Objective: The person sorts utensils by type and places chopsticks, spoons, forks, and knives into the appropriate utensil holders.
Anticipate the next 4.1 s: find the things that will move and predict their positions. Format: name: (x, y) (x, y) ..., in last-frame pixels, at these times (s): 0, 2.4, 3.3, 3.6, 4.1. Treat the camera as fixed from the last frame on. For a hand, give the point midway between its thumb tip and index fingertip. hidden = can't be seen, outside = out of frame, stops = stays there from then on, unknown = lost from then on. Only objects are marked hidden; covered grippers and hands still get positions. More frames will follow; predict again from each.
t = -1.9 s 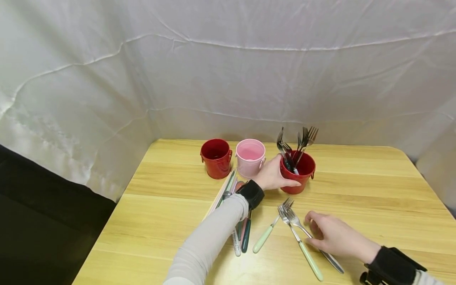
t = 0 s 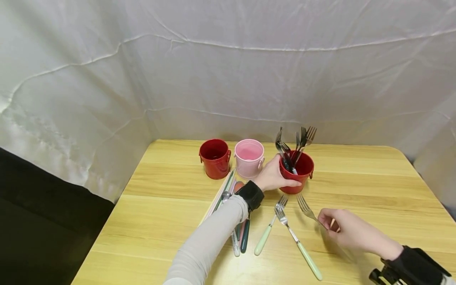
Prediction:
all-silver fork: (327, 228) (340, 147) (316, 143) (310, 142) (301, 156)
right hand: (325, 229) (338, 152) unknown

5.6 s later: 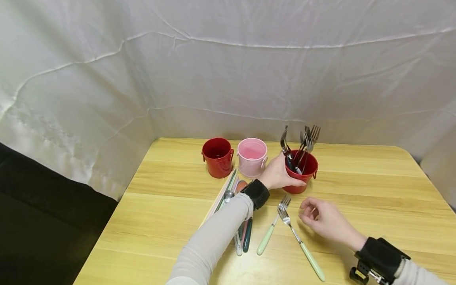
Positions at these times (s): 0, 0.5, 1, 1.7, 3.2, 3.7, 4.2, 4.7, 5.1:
long fork with pale green handle: (301, 242) (301, 242) (301, 242) (312, 242) (325, 207) (333, 175) (333, 148) (323, 139) (315, 143)
right hand: (302, 214) (295, 229) (297, 237) (305, 238) (321, 203) (330, 172) (330, 149) (320, 136) (313, 138)

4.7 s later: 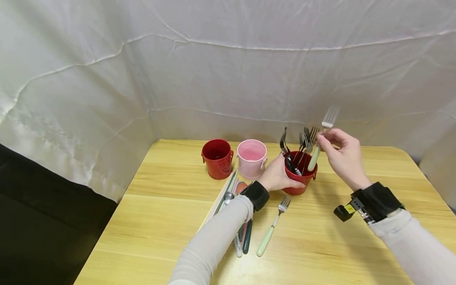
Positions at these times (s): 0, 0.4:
long fork with pale green handle: (322, 140) (314, 144)

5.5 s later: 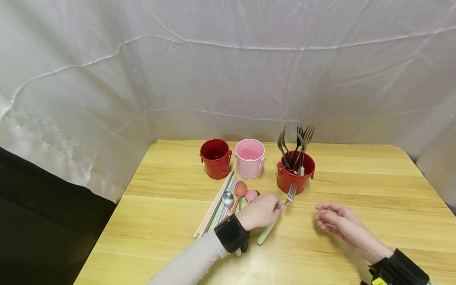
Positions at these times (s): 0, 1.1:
short fork with pale green handle: (278, 214) (296, 152)
left hand: (282, 211) (299, 154)

